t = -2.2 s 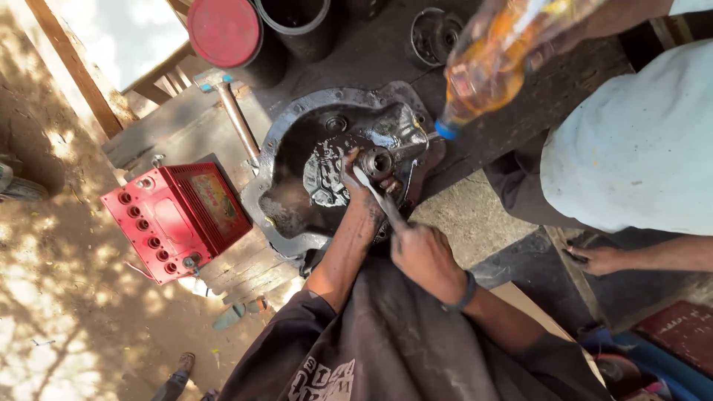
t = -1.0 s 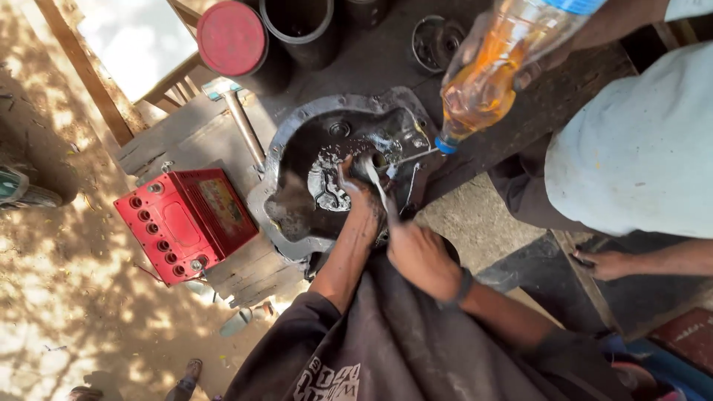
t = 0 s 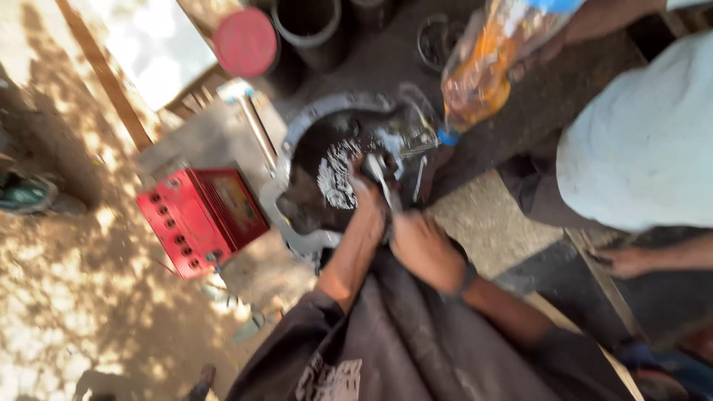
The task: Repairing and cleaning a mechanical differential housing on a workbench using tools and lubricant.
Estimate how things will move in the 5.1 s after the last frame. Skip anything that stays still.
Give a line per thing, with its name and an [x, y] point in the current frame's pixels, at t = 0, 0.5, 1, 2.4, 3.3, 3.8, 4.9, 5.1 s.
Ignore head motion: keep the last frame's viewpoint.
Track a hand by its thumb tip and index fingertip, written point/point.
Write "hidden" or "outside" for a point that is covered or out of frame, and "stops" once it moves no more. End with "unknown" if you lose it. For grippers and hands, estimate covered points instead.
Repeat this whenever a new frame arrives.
toothbrush with white head: [387, 189] [387, 187] [390, 210] [395, 207] [411, 199] [393, 217] [430, 202] [426, 201]
dark cylindrical metal gear part: [378, 167] [383, 171] [376, 177] [368, 186] [382, 188] [361, 192] stops
left hand: [351, 156]/[381, 160] [360, 162]/[375, 163] [358, 163]/[377, 173] [361, 165]/[366, 164] [371, 170]/[375, 181] [345, 186]/[363, 175] [344, 176]/[369, 181] [342, 175]/[367, 181]
right hand: [403, 243]/[401, 209] [409, 239]/[404, 197] [407, 246]/[404, 205] [415, 229]/[389, 223] [436, 212]/[420, 192] [411, 217]/[380, 214] [445, 217]/[440, 202] [442, 220]/[438, 205]

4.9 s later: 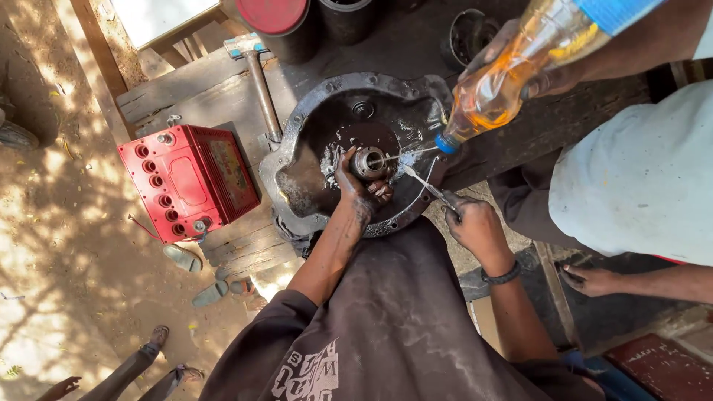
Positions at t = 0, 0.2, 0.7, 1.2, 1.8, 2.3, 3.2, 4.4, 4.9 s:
toothbrush with white head: [435, 192] [431, 190] [435, 190] [439, 196] [424, 198] [423, 201] [418, 204] [414, 209] [406, 218]
dark cylindrical metal gear part: [368, 164] [368, 163] [371, 161] [378, 147] [382, 145] [373, 138] [359, 130] [365, 131] [352, 136]
left hand: [351, 148]/[377, 158] [349, 146]/[374, 158] [359, 149]/[374, 144] [397, 158]/[386, 130] [380, 163]/[386, 125] [385, 157]/[384, 127] [376, 148]/[372, 122] [366, 142]/[368, 128] [367, 141]/[366, 117]
right hand: [447, 210]/[445, 193] [443, 212]/[441, 196] [442, 212]/[450, 206] [446, 217]/[453, 214] [428, 225]/[433, 216] [425, 226]/[434, 233] [419, 226]/[426, 216] [412, 232]/[421, 223] [410, 236]/[416, 227]

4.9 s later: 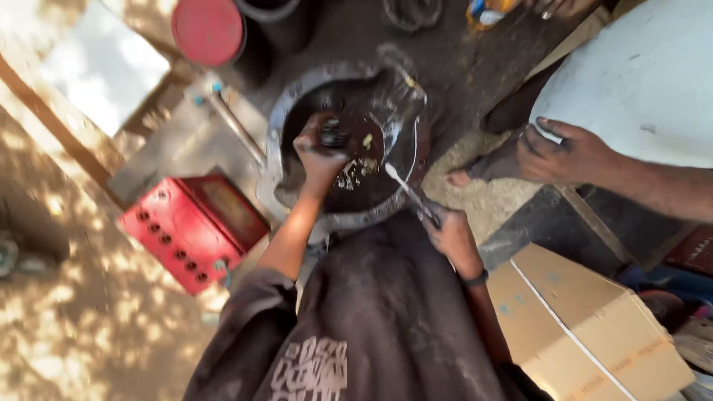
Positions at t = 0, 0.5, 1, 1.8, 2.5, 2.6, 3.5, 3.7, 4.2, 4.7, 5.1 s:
toothbrush with white head: [411, 194] [423, 191] [447, 210] [443, 211] [440, 208] [442, 196] [482, 145] [474, 115] [503, 113] [514, 114] [504, 73]
dark cylindrical metal gear part: [331, 135] [342, 126] [373, 108] [381, 110] [459, 24] [459, 24] [459, 24] [459, 24] [459, 24] [459, 24] hidden
round metal disc with center hub: [421, 9] [421, 9] [421, 9] [421, 9] [421, 9] [421, 9] [421, 9] [421, 9] outside outside outside
left hand: [346, 133]/[336, 110] [369, 132]/[356, 114] [390, 125]/[358, 57] [409, 131]/[383, 64] [350, 156]/[336, 124] [353, 157]/[335, 117] [367, 151]/[351, 115] [368, 129]/[355, 95] outside outside [320, 56]/[336, 19]
right hand: [421, 210]/[424, 199] [432, 212]/[436, 198] [449, 231]/[455, 223] [446, 228]/[452, 220] [442, 219]/[446, 209] [445, 216]/[449, 206] [471, 152]/[476, 147] [482, 138]/[488, 132] [501, 131]/[505, 128] [513, 133]/[516, 130] [515, 104]/[515, 95]

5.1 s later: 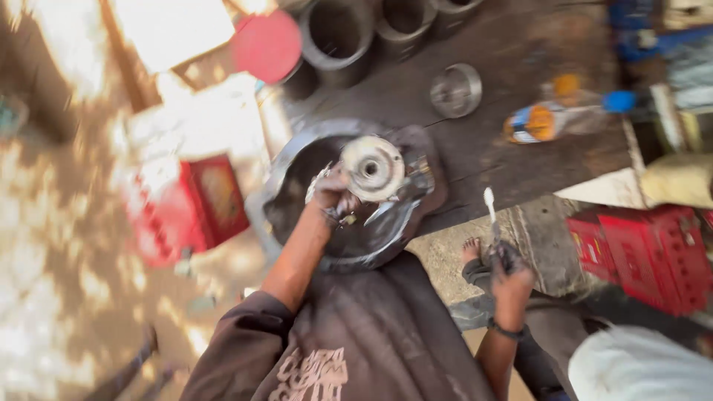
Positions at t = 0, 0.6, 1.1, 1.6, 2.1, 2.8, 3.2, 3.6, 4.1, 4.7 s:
toothbrush with white head: [496, 226] [340, 202] [319, 244] [307, 227] [295, 236] [318, 228] [316, 236] [293, 241] [330, 233] [311, 241]
round metal disc with center hub: [371, 168] [288, 217] [296, 216] [301, 215] [303, 220] [293, 222] [298, 227] [296, 201] [287, 215] [289, 211]
left hand: [341, 172]/[370, 141] [250, 200]/[284, 187] [267, 198]/[295, 189] [272, 198]/[304, 195] [275, 200]/[307, 206] [261, 195]/[302, 193] [257, 199]/[301, 192] [253, 191]/[298, 183] [241, 199]/[289, 185] [248, 200]/[290, 186]
right hand: [493, 257]/[497, 248] [353, 222]/[355, 215] [327, 259]/[326, 238] [317, 253]/[318, 242] [305, 260]/[310, 254] [320, 260]/[317, 245] [318, 265]/[311, 246] [314, 270]/[307, 256] [334, 255]/[336, 245] [321, 270]/[319, 244]

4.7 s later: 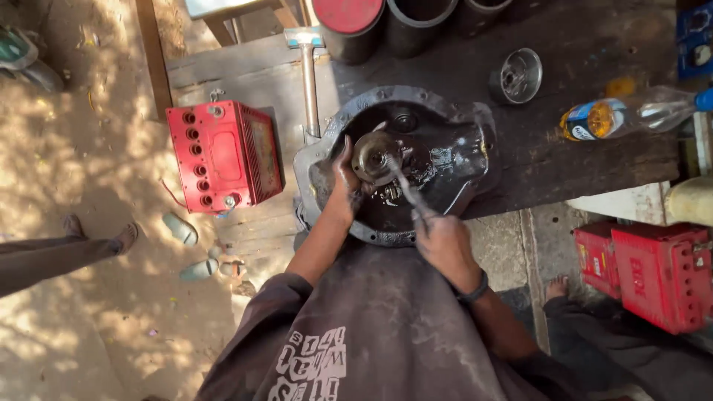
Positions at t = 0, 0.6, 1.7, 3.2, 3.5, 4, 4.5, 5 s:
toothbrush with white head: [408, 189] [394, 191] [399, 195] [416, 186] [422, 179] [413, 183] [405, 196] [395, 199]
left hand: [340, 139]/[381, 132] [335, 142]/[380, 128] [343, 146]/[382, 137] [326, 141]/[368, 130] [330, 139]/[369, 133] [345, 149]/[366, 149] [334, 167]/[349, 149] [340, 134]/[384, 126]
right hand: [416, 220]/[415, 194] [404, 218]/[405, 207] [411, 220]/[410, 208] [426, 208]/[432, 206] [428, 193]/[425, 170] [419, 203]/[417, 180] [414, 216]/[414, 196] [403, 220]/[404, 198]

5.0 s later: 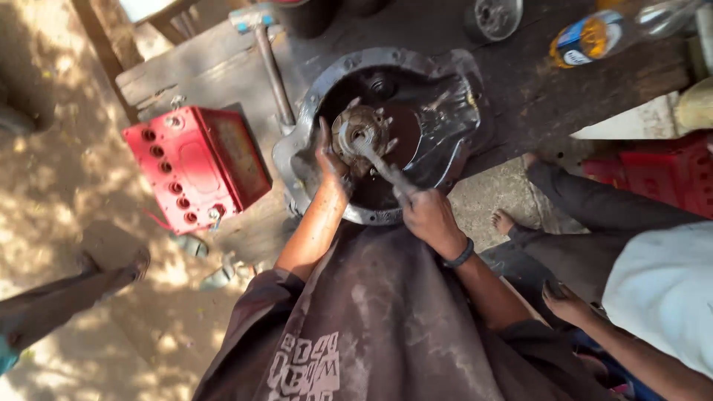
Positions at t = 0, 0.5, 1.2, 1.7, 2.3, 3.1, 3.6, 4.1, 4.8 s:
toothbrush with white head: [385, 170] [379, 168] [390, 167] [381, 180] [425, 153] [421, 154] [396, 166] [402, 155] [370, 178]
round metal disc with center hub: [360, 135] [357, 142] [369, 145] [363, 144] [354, 127] [367, 121] [361, 129] [361, 121] [362, 130]
left hand: [315, 114]/[360, 96] [324, 123]/[357, 103] [342, 113]/[382, 106] [335, 108]/[374, 100] [326, 108]/[356, 100] [334, 113]/[362, 107] [333, 108]/[360, 108] [336, 103]/[359, 104] [341, 115]/[357, 111]
right hand: [397, 190]/[395, 167] [385, 190]/[387, 166] [389, 194]/[396, 176] [384, 204]/[389, 207] [427, 178]/[435, 174] [428, 181]/[429, 163] [410, 193]/[406, 182] [413, 175]/[410, 151] [385, 201]/[377, 172]

